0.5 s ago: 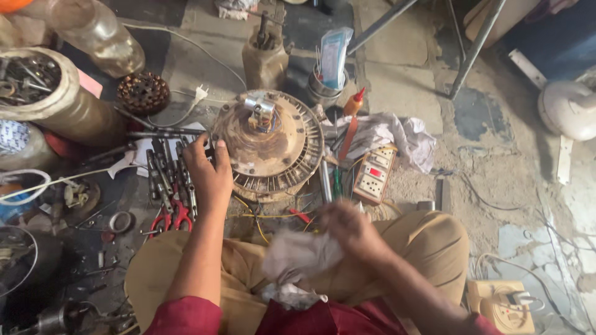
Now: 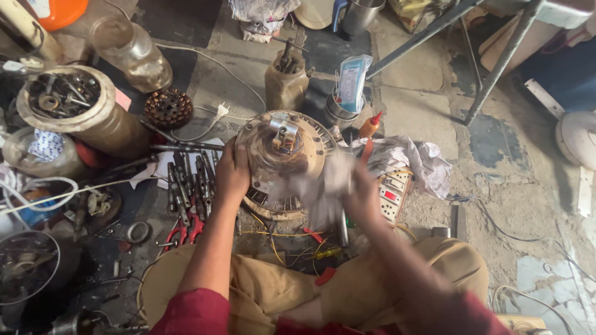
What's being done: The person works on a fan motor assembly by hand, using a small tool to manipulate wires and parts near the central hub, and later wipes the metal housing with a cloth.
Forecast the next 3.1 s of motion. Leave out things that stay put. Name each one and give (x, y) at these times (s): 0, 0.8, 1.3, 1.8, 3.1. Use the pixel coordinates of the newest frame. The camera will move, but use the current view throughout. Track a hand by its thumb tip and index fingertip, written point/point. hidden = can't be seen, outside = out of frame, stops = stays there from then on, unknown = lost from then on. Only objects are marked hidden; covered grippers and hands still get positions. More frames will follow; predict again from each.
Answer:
round metal fan motor assembly: (284, 162) (277, 167) (282, 165) (271, 159) (285, 163)
small whitish wiping cloth: (327, 189) (307, 130) (251, 200) (211, 155) (274, 116)
left hand: (240, 145)/(237, 136) (227, 155)/(223, 151) (227, 171)/(229, 156) (215, 174)/(223, 155) (237, 165)/(232, 146)
right hand: (332, 194)/(332, 174) (306, 151)/(308, 131) (271, 220)/(257, 196) (236, 177)/(225, 150) (286, 125)/(292, 120)

